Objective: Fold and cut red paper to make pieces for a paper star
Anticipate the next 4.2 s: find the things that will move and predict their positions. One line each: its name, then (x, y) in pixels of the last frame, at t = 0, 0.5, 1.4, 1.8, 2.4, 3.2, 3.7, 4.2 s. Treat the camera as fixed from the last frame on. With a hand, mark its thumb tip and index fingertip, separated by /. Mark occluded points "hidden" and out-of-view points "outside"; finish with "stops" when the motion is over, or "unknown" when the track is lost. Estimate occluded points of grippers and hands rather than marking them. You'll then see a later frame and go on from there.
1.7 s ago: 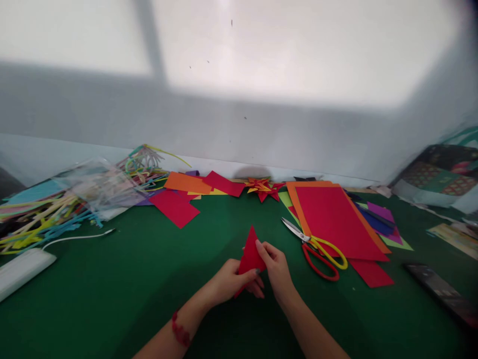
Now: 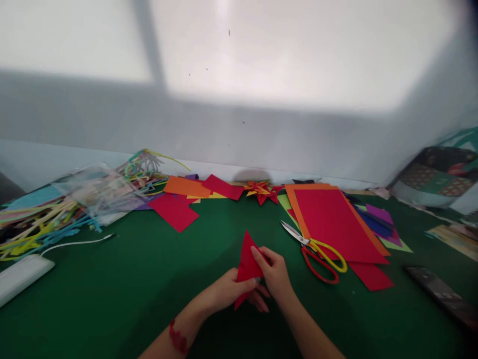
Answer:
folded red paper triangle: (248, 267) (248, 263) (249, 258) (249, 258) (247, 260) (248, 264) stops
left hand: (259, 281)/(267, 293) (258, 278)/(262, 282) (258, 269)/(258, 273) (257, 267)/(258, 271) (255, 265)/(256, 268) (250, 262)/(250, 268) (246, 255)/(247, 269) (249, 261)/(244, 271)

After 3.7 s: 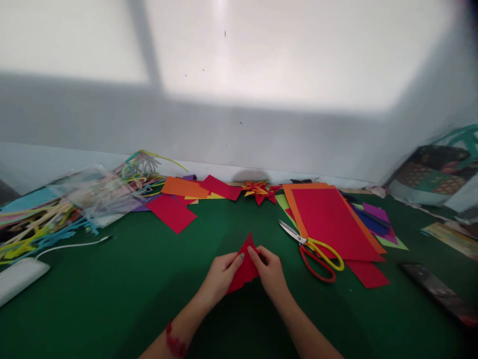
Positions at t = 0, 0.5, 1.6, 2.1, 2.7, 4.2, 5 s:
folded red paper triangle: (244, 267) (243, 265) (241, 271) (239, 268) (239, 272) (242, 266) (244, 257)
left hand: (244, 254)/(245, 269) (247, 261)/(241, 270) (241, 254)/(235, 270) (238, 251)/(232, 267) (234, 247)/(234, 254) (240, 255)/(242, 257) (249, 268)/(249, 263)
right hand: (252, 251)/(252, 263) (252, 250)/(250, 262) (248, 254)/(249, 265) (245, 258)/(248, 264) (242, 264)/(248, 271) (246, 257)/(252, 265) (250, 252)/(252, 261)

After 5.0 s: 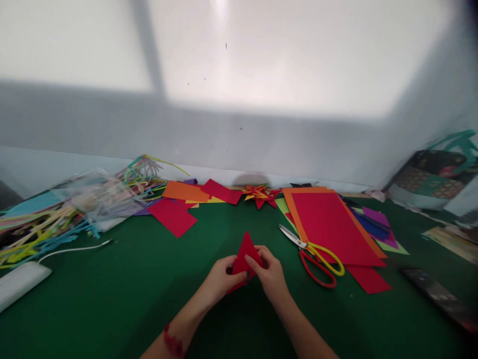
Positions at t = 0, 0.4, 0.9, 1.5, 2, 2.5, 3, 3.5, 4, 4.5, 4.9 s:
left hand: (249, 273)/(249, 267) (251, 272)/(252, 272) (250, 268)/(250, 268) (251, 270)/(251, 265) (251, 274)/(251, 269) (251, 271)/(252, 271) (250, 272)/(250, 271) (250, 272)/(250, 273) (247, 267)/(249, 270) (242, 258)/(249, 274) (241, 259)/(239, 276)

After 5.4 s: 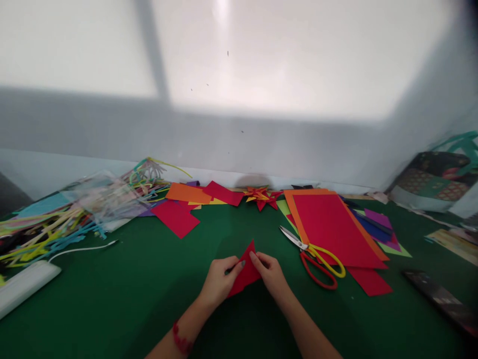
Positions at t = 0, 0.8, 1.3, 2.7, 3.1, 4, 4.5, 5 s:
folded red paper triangle: (245, 271) (248, 263) (249, 262) (249, 256) (245, 275) (245, 275) (245, 271) (250, 279)
left hand: (242, 261)/(237, 277) (250, 274)/(252, 276) (252, 278)/(251, 281) (229, 259)/(234, 240) (245, 261)/(240, 265) (248, 268)/(250, 264) (246, 265)/(248, 262) (251, 273)/(248, 278)
right hand: (252, 256)/(250, 266) (257, 252)/(256, 264) (257, 251)/(257, 264) (256, 249)/(249, 251) (249, 258)/(240, 258) (254, 255)/(251, 263) (260, 252)/(254, 257) (255, 271)/(259, 281)

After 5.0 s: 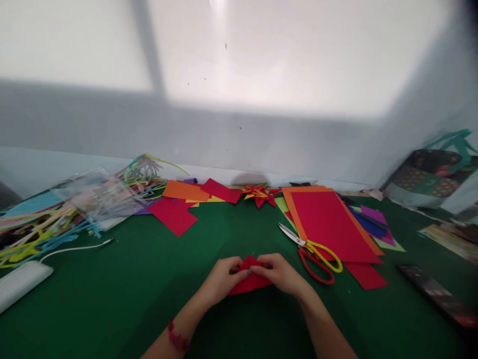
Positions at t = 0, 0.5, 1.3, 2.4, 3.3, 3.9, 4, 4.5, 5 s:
folded red paper triangle: (249, 276) (251, 277) (253, 274) (245, 254) (247, 256) (251, 248) (247, 252) (247, 267) (251, 268)
left hand: (250, 270)/(247, 275) (249, 269)/(246, 276) (248, 267)/(244, 277) (251, 265)/(251, 271) (236, 247)/(239, 278) (239, 248)/(246, 258) (249, 257)/(250, 262) (250, 270)/(246, 279) (250, 263)/(246, 286)
right hand: (254, 268)/(258, 278) (254, 271)/(246, 280) (253, 274)/(247, 277) (254, 251)/(254, 260) (255, 255)/(252, 258) (258, 247)/(257, 253) (255, 250)/(255, 256) (250, 259)/(244, 260) (252, 257)/(247, 259)

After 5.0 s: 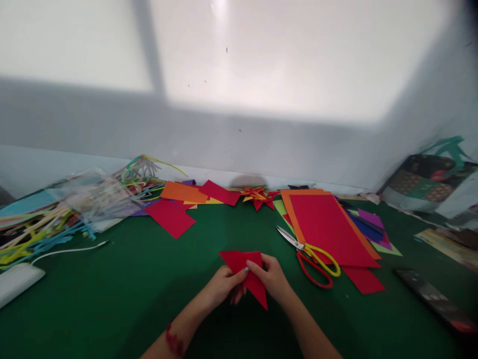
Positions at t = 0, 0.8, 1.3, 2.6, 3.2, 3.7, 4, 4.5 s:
folded red paper triangle: (249, 271) (253, 264) (250, 267) (245, 266) (243, 254) (243, 261) (245, 255) (243, 254)
left hand: (247, 267)/(243, 290) (247, 263)/(247, 284) (248, 268)/(250, 280) (242, 258)/(250, 253) (242, 261)/(239, 269) (240, 257)/(243, 255) (243, 259)/(245, 264) (234, 250)/(233, 250)
right hand: (250, 261)/(245, 262) (255, 255)/(251, 256) (251, 259)/(247, 260) (249, 261)/(245, 263) (251, 253)/(247, 258) (249, 262)/(249, 258) (254, 253)/(252, 248) (256, 250)/(252, 254)

